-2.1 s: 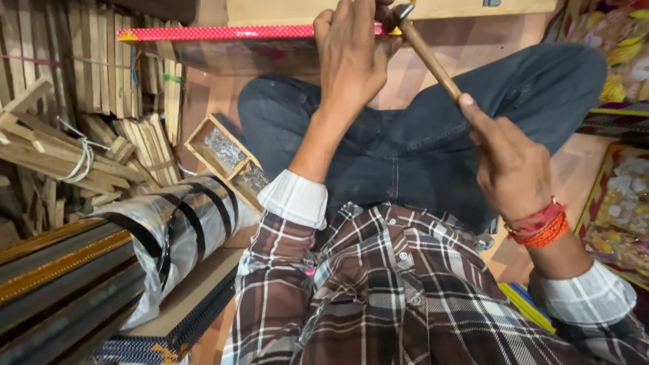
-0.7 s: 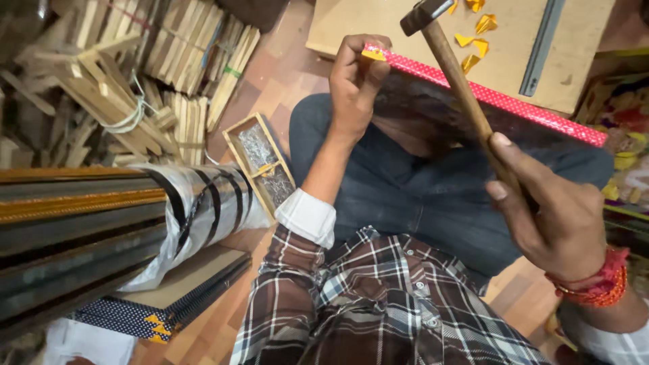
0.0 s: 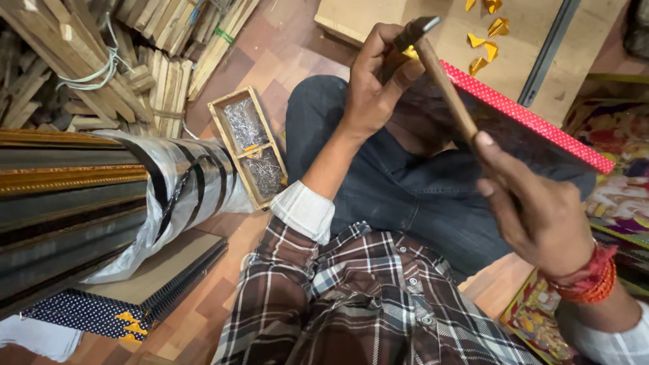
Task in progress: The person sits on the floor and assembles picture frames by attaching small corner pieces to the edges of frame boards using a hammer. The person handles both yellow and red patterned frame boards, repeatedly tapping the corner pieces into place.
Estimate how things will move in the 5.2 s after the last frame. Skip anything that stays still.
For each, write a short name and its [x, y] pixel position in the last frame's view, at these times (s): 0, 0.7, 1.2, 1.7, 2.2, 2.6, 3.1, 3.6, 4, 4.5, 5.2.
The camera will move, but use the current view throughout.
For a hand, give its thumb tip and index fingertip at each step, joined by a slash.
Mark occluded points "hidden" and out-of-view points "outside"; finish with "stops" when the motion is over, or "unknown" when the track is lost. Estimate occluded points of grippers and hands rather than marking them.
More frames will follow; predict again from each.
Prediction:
red polka-dot picture frame: [492, 127] [482, 118] [515, 106] [502, 96] [503, 97] [502, 106] [503, 116] [508, 118] [506, 116] [500, 114] [499, 112]
wooden-handled hammer: [456, 106] [528, 66] [480, 10] outside [459, 1] [455, 11] [453, 18] [510, 61] [475, 104] [491, 101] [486, 88]
gold corner piece: [410, 52] hidden hidden [413, 27] [411, 34] [407, 42] [408, 49] [406, 48] stops
left hand: [422, 70]/[411, 49] [420, 66]/[420, 51] [418, 50]/[427, 41] [287, 68]/[272, 47] [257, 122]/[256, 114] [253, 118]/[247, 116] [384, 63]/[386, 52] [410, 58]/[406, 51] [409, 52]/[408, 43] [406, 54]/[395, 23] [404, 61]/[383, 30]
right hand: [487, 187]/[493, 142] [509, 147]/[518, 116] [440, 66]/[449, 47] [427, 54]/[441, 36] [434, 56]/[441, 49] [430, 62]/[439, 59] [429, 71]/[435, 63] [497, 139]/[538, 82] [543, 183]/[531, 149] [540, 174]/[544, 146] [536, 177]/[534, 142]

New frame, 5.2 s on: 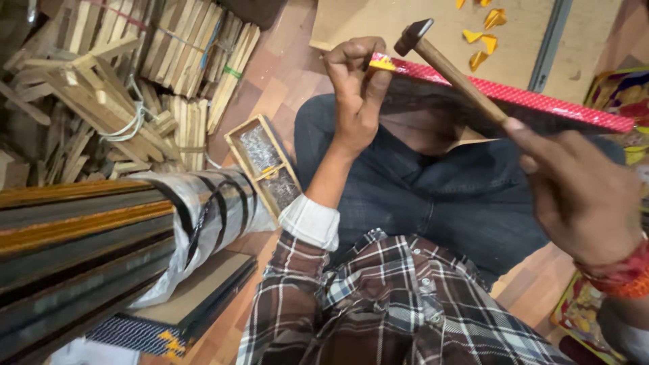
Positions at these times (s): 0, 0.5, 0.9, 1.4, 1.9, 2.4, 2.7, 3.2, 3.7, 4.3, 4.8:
red polka-dot picture frame: [487, 109] [485, 106] [487, 106] [377, 64] [370, 60] [380, 51] [381, 53] [373, 51] stops
wooden-handled hammer: [469, 89] [456, 96] [474, 83] [423, 219] [443, 230] stops
gold corner piece: [382, 64] [381, 63] [383, 63] [262, 4] outside outside outside outside outside stops
gold corner piece: hidden hidden hidden [484, 58] [484, 60] [514, 53] [542, 53] [535, 54] [536, 60] [521, 82] [511, 101]
left hand: [386, 75]/[363, 50] [385, 76]/[363, 57] [386, 74]/[363, 54] [281, 7]/outside [447, 123]/[467, 87] [491, 100]/[503, 66] [503, 86]/[535, 42] [490, 74]/[521, 38] [499, 82]/[518, 36] [492, 101]/[501, 59] [500, 104]/[522, 41]
right hand: [535, 169]/[524, 136] [520, 169]/[509, 137] [517, 156]/[509, 120] [459, 235]/[454, 224] [479, 64]/[475, 58] [505, 48]/[510, 30] [542, 52]/[570, 21] [518, 65]/[540, 53] [514, 67]/[526, 63] [511, 83]/[521, 77] [502, 103]/[517, 97]

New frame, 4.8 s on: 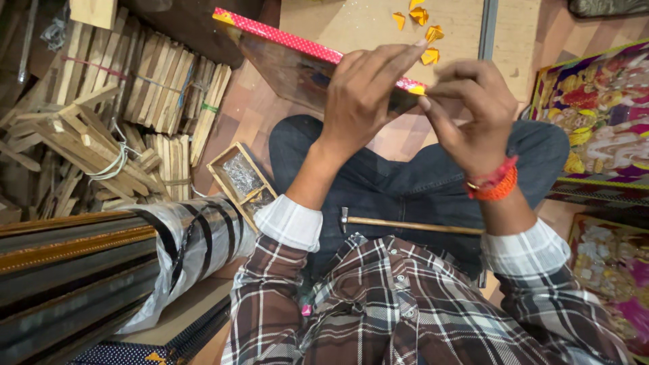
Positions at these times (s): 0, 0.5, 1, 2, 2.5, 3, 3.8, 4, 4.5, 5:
red polka-dot picture frame: [309, 69] [326, 64] [331, 63] [318, 47] [334, 45] [323, 53] stops
wooden-handled hammer: [414, 225] [414, 225] [414, 225] [414, 225] [428, 220] [466, 123] [593, 131] [505, 105] [473, 114] [462, 114]
gold corner piece: [223, 18] [222, 2] outside outside outside [239, 10] [235, 10] stops
gold corner piece: [417, 90] [413, 65] [415, 69] [427, 79] [443, 76] [437, 78] [427, 82] [427, 83] stops
left hand: [423, 98]/[423, 43] [236, 145]/[229, 154] [248, 169]/[246, 166] [408, 86]/[407, 77] [413, 83]/[418, 74] [411, 86]/[414, 74] [407, 94]/[416, 47] [409, 98]/[416, 50] [411, 97]/[416, 50] [399, 97]/[416, 47]
right hand: [427, 97]/[436, 90] [419, 73]/[430, 75] [423, 80]/[434, 80] [413, 93]/[420, 85] [429, 229]/[416, 209] [513, 177]/[508, 148] [544, 168]/[549, 148] [542, 167]/[542, 136] [522, 170]/[506, 137] [510, 168]/[496, 133]

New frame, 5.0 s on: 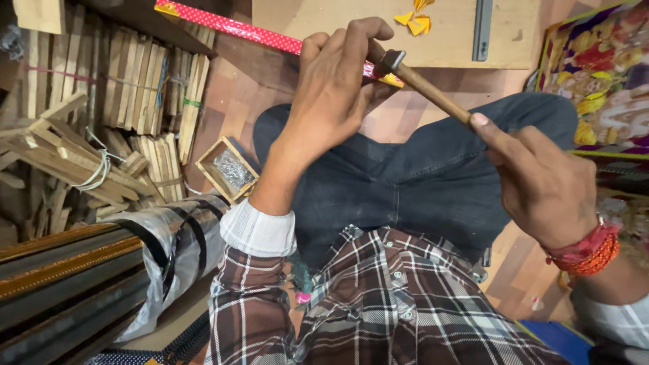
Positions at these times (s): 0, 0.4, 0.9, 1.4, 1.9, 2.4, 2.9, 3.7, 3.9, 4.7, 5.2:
red polka-dot picture frame: [279, 51] [278, 50] [383, 83] [389, 99] [392, 100] [390, 99] [387, 106] [402, 100] [405, 98] [391, 101] [393, 101]
wooden-handled hammer: [444, 101] [469, 121] [469, 50] [262, 20] [266, 16] [269, 19] [266, 30] [297, 57] [321, 66] [332, 93] [324, 103]
gold corner piece: [392, 81] [391, 80] [278, 36] [276, 61] [274, 81] [276, 83] [273, 85] hidden hidden [276, 81] [288, 80]
left hand: [373, 87]/[382, 30] [399, 97]/[390, 70] [294, 42]/[280, 30] [280, 73]/[280, 66] [238, 150]/[228, 145] [251, 163]/[246, 156] [216, 138]/[210, 137] [280, 85]/[280, 82] [279, 83]/[278, 80] [283, 83]/[274, 70] [298, 85]/[289, 70]
right hand: [501, 157]/[482, 122] [496, 174]/[491, 143] [451, 149]/[453, 110] [284, 96]/[301, 78] [284, 91]/[302, 81] [287, 93]/[304, 82] [285, 90]/[302, 81] [306, 81]/[298, 47] [348, 109]/[355, 56] [399, 142]/[374, 118] [391, 142]/[363, 120]

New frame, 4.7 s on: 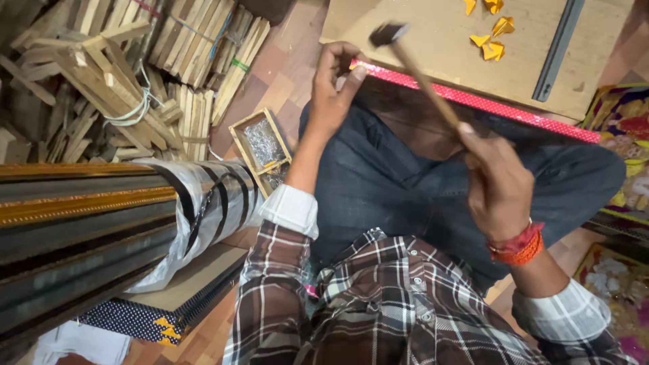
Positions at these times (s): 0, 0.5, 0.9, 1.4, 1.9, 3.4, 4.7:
red polka-dot picture frame: [467, 117] [463, 118] [462, 118] [463, 115] [381, 95] [365, 81] [363, 84]
wooden-handled hammer: [431, 93] [403, 103] [398, 99] [385, 100] [432, 214] hidden hidden
gold corner piece: [354, 66] [362, 69] [362, 69] [362, 68] hidden [270, 16] [267, 20]
gold corner piece: hidden hidden hidden hidden hidden [490, 59] [475, 81]
left hand: [362, 70]/[355, 54] [372, 77]/[364, 59] [373, 78]/[364, 59] [373, 77]/[363, 57] [286, 36]/[275, 27] [479, 81]/[481, 67] [463, 84]/[478, 62]
right hand: [473, 159]/[466, 129] [464, 157]/[453, 129] [462, 157]/[451, 131] [458, 158]/[437, 125] [450, 225]/[449, 217] [487, 83]/[516, 39] [485, 89]/[494, 80]

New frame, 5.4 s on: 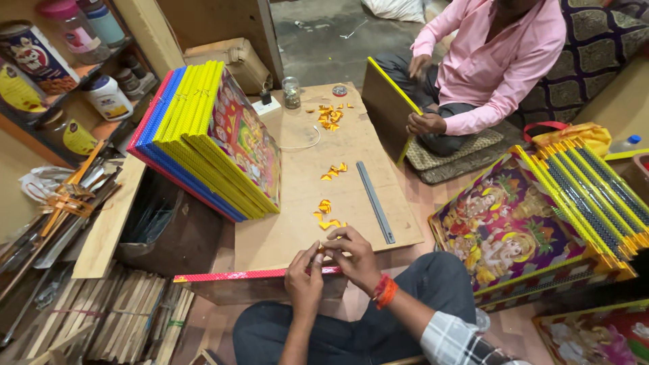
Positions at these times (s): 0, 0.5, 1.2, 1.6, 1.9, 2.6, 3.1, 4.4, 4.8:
red polka-dot picture frame: [259, 286] [260, 287] [259, 285] [259, 286] [260, 285] [269, 279] [270, 279] [273, 271] [276, 270]
wooden-handled hammer: [406, 361] [406, 361] [406, 361] [406, 361] [406, 361] [406, 361] [406, 361] [368, 353] [394, 272]
gold corner piece: [180, 280] [180, 279] [180, 277] [182, 277] [182, 276] [183, 270] [182, 271] [201, 264] [206, 261]
gold corner piece: [320, 248] [321, 251] [330, 263] [330, 262] [342, 268] [344, 262] [342, 263] [350, 262] [350, 260]
left hand: [319, 255]/[316, 241] [319, 258]/[319, 244] [320, 268]/[326, 257] [323, 268]/[329, 257] [300, 271]/[297, 256] [211, 352]/[210, 351] outside [342, 267]/[343, 260] [345, 263]/[344, 258]
right hand: [329, 254]/[325, 244] [329, 254]/[327, 246] [336, 264]/[336, 259] [335, 267]/[338, 260] [346, 270]/[346, 261] [350, 266]/[350, 260] [352, 267]/[350, 260] outside [421, 344]/[414, 318]

